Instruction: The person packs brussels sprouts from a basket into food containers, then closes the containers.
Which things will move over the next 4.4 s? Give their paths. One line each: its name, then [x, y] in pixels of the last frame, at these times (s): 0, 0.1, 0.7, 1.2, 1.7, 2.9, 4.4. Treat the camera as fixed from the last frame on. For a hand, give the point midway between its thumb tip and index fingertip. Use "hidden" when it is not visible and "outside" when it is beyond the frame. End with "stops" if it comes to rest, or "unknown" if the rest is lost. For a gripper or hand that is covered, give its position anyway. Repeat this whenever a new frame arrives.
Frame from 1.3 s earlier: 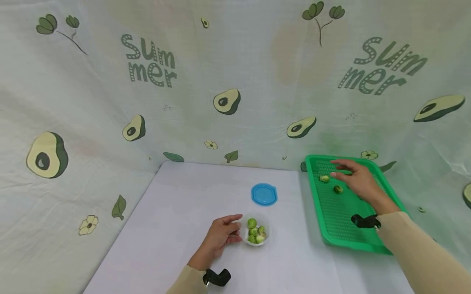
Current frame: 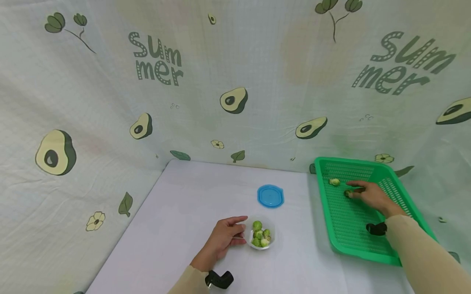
dark green brussels sprout: [348, 194] [348, 193] [349, 194] [343, 190] [343, 183] [340, 181] [296, 196]
right hand: [354, 191] [354, 191] [354, 196] [346, 191] [346, 184] [346, 182] [301, 199]

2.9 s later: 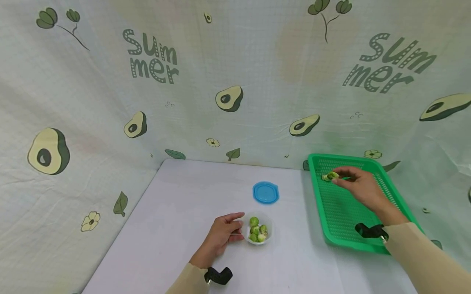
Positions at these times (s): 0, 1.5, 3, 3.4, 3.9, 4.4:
dark green brussels sprout: [333, 176] [291, 191] [253, 221] [251, 225] [250, 227] [251, 229]
right hand: [338, 177] [296, 194] [254, 224] [253, 228] stops

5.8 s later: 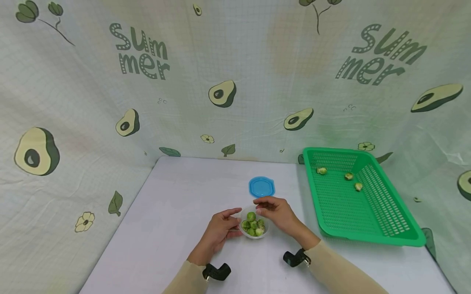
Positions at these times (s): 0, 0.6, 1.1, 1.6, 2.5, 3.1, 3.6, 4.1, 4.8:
right hand: [257, 209] [274, 201] [296, 190] [328, 168] [361, 156] [343, 160] [334, 162] [329, 168] [325, 175]

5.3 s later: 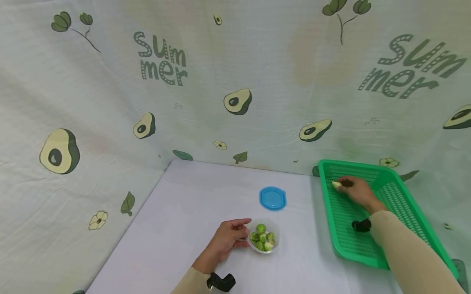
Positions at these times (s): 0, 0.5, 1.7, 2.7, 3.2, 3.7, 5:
pale green brussels sprout: [337, 185] [341, 182] [336, 179] [313, 186] [296, 195] [281, 213] [272, 234]
right hand: [342, 185] [345, 183] [343, 179] [319, 187] [301, 198] [285, 216] [274, 237]

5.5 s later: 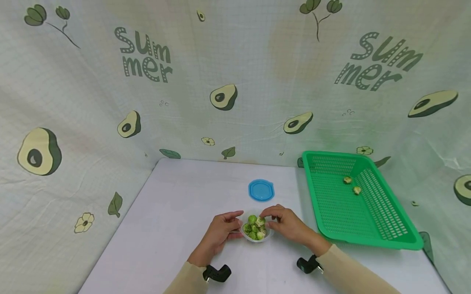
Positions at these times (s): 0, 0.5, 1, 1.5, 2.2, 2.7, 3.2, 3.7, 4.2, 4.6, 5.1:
right hand: [265, 224] [267, 221] [267, 218] [273, 210] [318, 177] [335, 166] [344, 162] [351, 161] [354, 162] [357, 169] [353, 179]

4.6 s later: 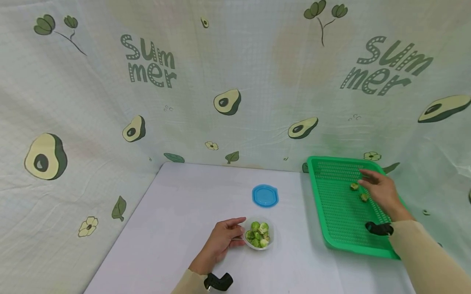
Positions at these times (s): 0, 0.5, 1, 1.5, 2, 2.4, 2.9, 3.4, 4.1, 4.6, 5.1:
small yellow-green brussels sprout: [364, 197] [364, 197] [360, 197] [357, 198] [355, 198] [354, 199] [350, 195] [342, 190] [340, 183] [335, 184] [327, 185]
right hand: [365, 175] [360, 185] [362, 187] [356, 194] [361, 197] [360, 200] [353, 196] [345, 191] [344, 185] [341, 185] [332, 186]

